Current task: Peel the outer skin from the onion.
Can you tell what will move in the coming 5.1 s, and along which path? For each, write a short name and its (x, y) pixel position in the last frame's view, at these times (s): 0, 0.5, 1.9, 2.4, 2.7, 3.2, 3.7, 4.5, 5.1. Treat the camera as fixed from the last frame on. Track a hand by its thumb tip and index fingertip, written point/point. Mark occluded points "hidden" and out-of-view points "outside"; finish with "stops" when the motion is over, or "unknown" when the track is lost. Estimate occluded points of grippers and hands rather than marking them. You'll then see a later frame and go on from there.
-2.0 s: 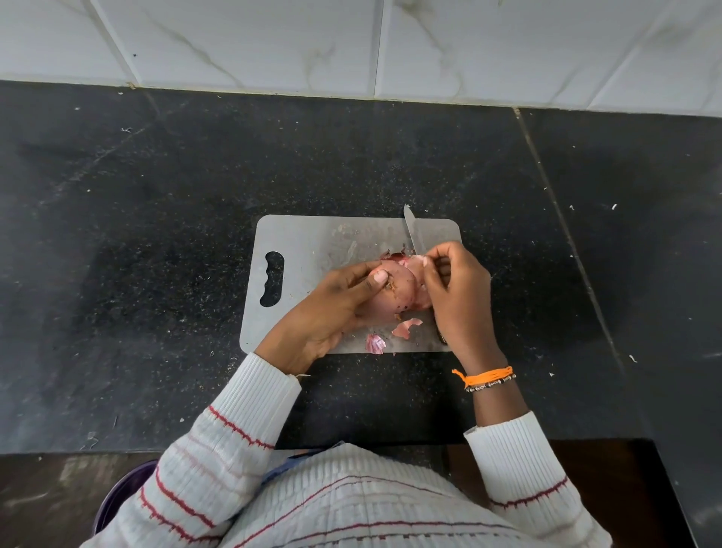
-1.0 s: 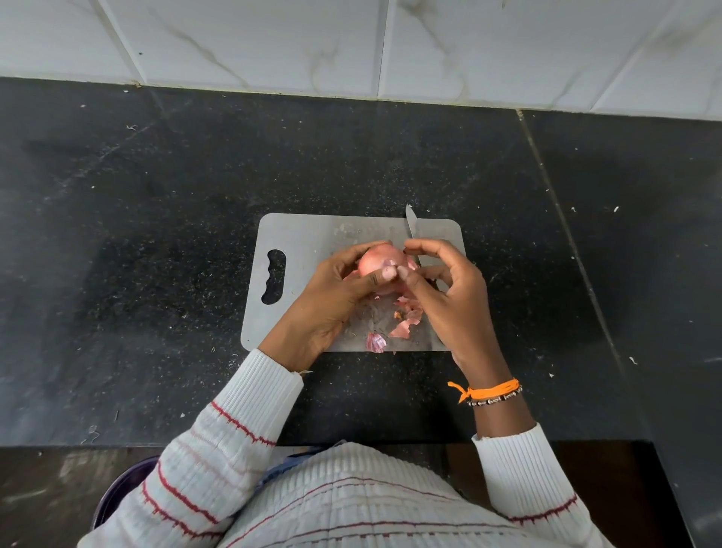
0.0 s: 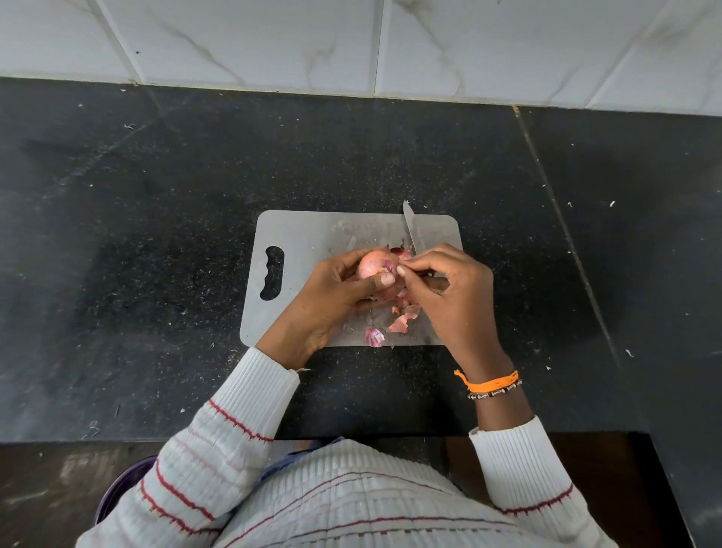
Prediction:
left hand: (391, 281)/(394, 256) (395, 282)/(388, 258) (396, 277)/(389, 251) (398, 273)/(395, 256) (397, 272)/(394, 260) (392, 265)/(396, 258) (409, 286)/(395, 249) (402, 283)/(389, 257) (407, 286)/(395, 265)
right hand: (403, 266)/(402, 263) (416, 263)/(415, 261) (409, 264)/(407, 250) (410, 265)/(409, 260) (408, 264)/(408, 266) (407, 265)/(402, 253) (422, 257)/(419, 254) (410, 262)/(409, 252) (423, 259)/(416, 254)

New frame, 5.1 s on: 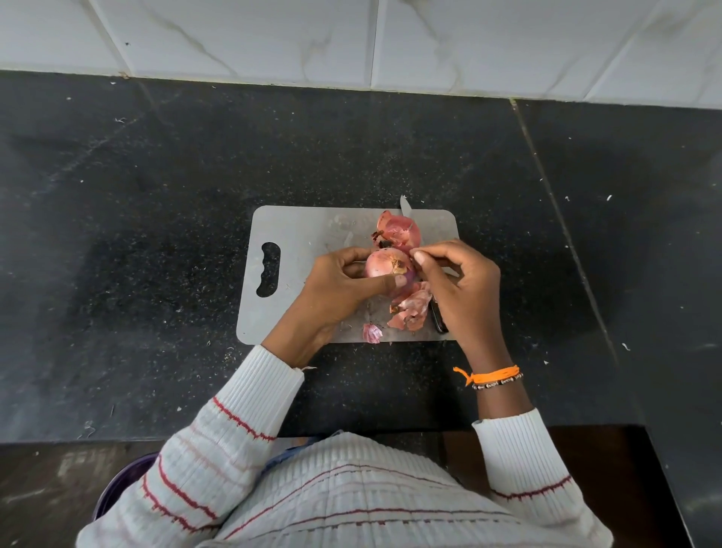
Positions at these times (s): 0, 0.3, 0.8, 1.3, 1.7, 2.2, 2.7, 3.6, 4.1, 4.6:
left hand: (405, 282)/(393, 260) (402, 277)/(388, 260) (394, 277)/(390, 248) (394, 279)/(386, 241) (397, 276)/(388, 256) (398, 274)/(390, 257) (399, 274)/(388, 252) (381, 256)/(393, 252) (390, 267)/(399, 249) (389, 266)/(396, 251)
right hand: (421, 254)/(414, 249) (406, 266)/(406, 257) (425, 265)/(431, 263) (420, 260)/(410, 248) (410, 262)/(406, 254) (418, 260)/(412, 253) (421, 262)/(421, 258) (406, 258)/(403, 245) stops

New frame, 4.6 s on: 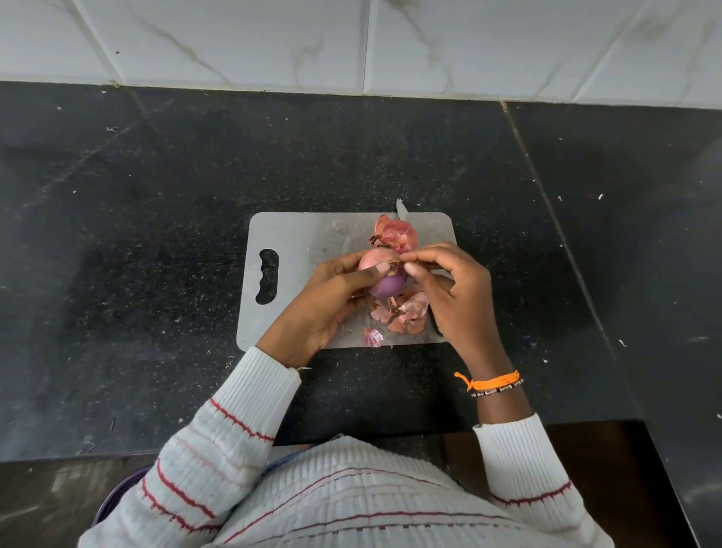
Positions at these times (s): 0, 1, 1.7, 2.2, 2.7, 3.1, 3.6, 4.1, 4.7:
left hand: (388, 270)/(395, 255) (390, 290)/(387, 252) (375, 262)/(378, 245) (365, 239)/(387, 258) (376, 244)/(400, 267) (387, 253)/(407, 273) (383, 248)/(402, 264) (387, 265)/(404, 263) (385, 264)/(401, 263)
right hand: (410, 264)/(403, 254) (413, 259)/(409, 252) (423, 276)/(429, 274) (403, 264)/(399, 252) (395, 268)/(393, 258) (405, 265)/(405, 262) (400, 264)/(399, 258) (402, 264)/(406, 260) (404, 260)/(408, 257)

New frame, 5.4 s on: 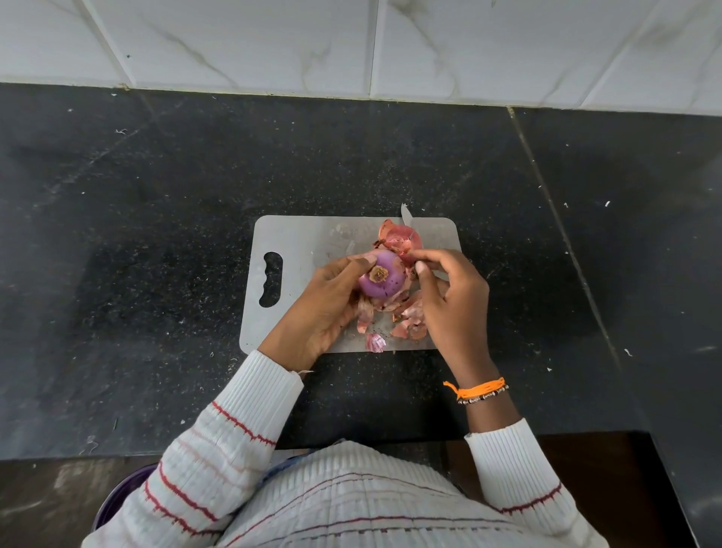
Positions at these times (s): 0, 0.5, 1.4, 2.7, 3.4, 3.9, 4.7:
left hand: (376, 256)/(389, 264) (382, 260)/(383, 264) (384, 266)/(387, 265) (402, 281)/(389, 257) (399, 285)/(386, 259) stops
right hand: (422, 263)/(415, 251) (407, 265)/(406, 260) (404, 265)/(408, 260) (411, 267)/(409, 258) (405, 271)/(405, 270) (410, 269)/(407, 261) (407, 269)/(406, 271)

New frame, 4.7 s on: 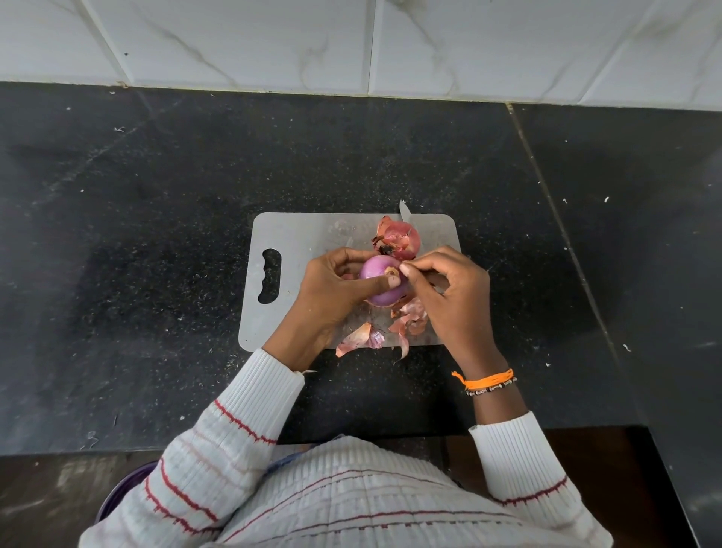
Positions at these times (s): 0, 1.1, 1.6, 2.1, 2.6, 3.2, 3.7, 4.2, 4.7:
left hand: (397, 281)/(382, 260) (398, 284)/(381, 259) (399, 282)/(382, 257) (387, 274)/(381, 244) (390, 281)/(387, 252) (378, 261)/(385, 248) (399, 280)/(396, 260) (398, 283)/(390, 265) (396, 281)/(388, 265)
right hand: (405, 265)/(404, 267) (405, 271)/(404, 269) (407, 268)/(408, 263) (430, 269)/(421, 261) (417, 262)/(418, 264) (435, 276)/(428, 261) (411, 269)/(411, 258) (410, 273)/(408, 271) (409, 275)/(408, 267)

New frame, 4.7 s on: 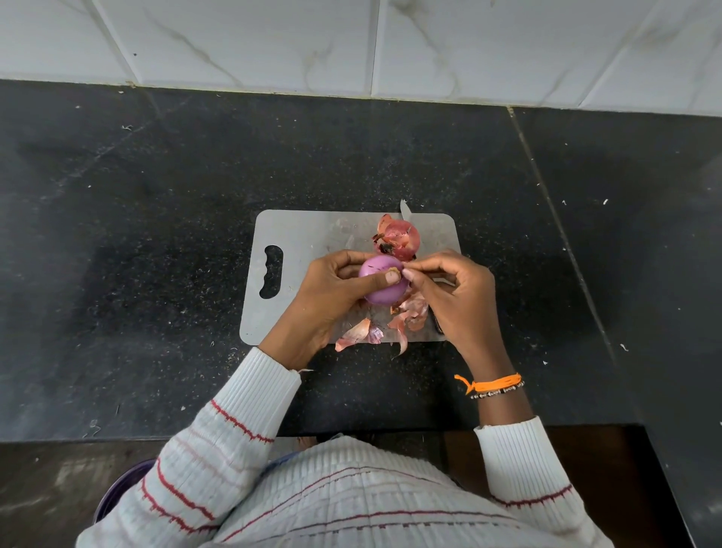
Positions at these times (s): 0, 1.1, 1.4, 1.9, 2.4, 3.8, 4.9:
red onion: (385, 280) (386, 280) (381, 273) (377, 264) (401, 263) (392, 264) (387, 268)
left hand: (395, 276)/(387, 261) (395, 284)/(396, 261) (382, 268)/(389, 258) (371, 241)/(385, 261) (377, 263)/(382, 275) (388, 264)/(393, 246) (380, 252)/(400, 250)
right hand: (408, 271)/(407, 263) (406, 260)/(408, 250) (420, 265)/(423, 257) (381, 286)/(385, 235) (418, 244)/(395, 256) (411, 267)/(408, 252) (409, 256)/(405, 254)

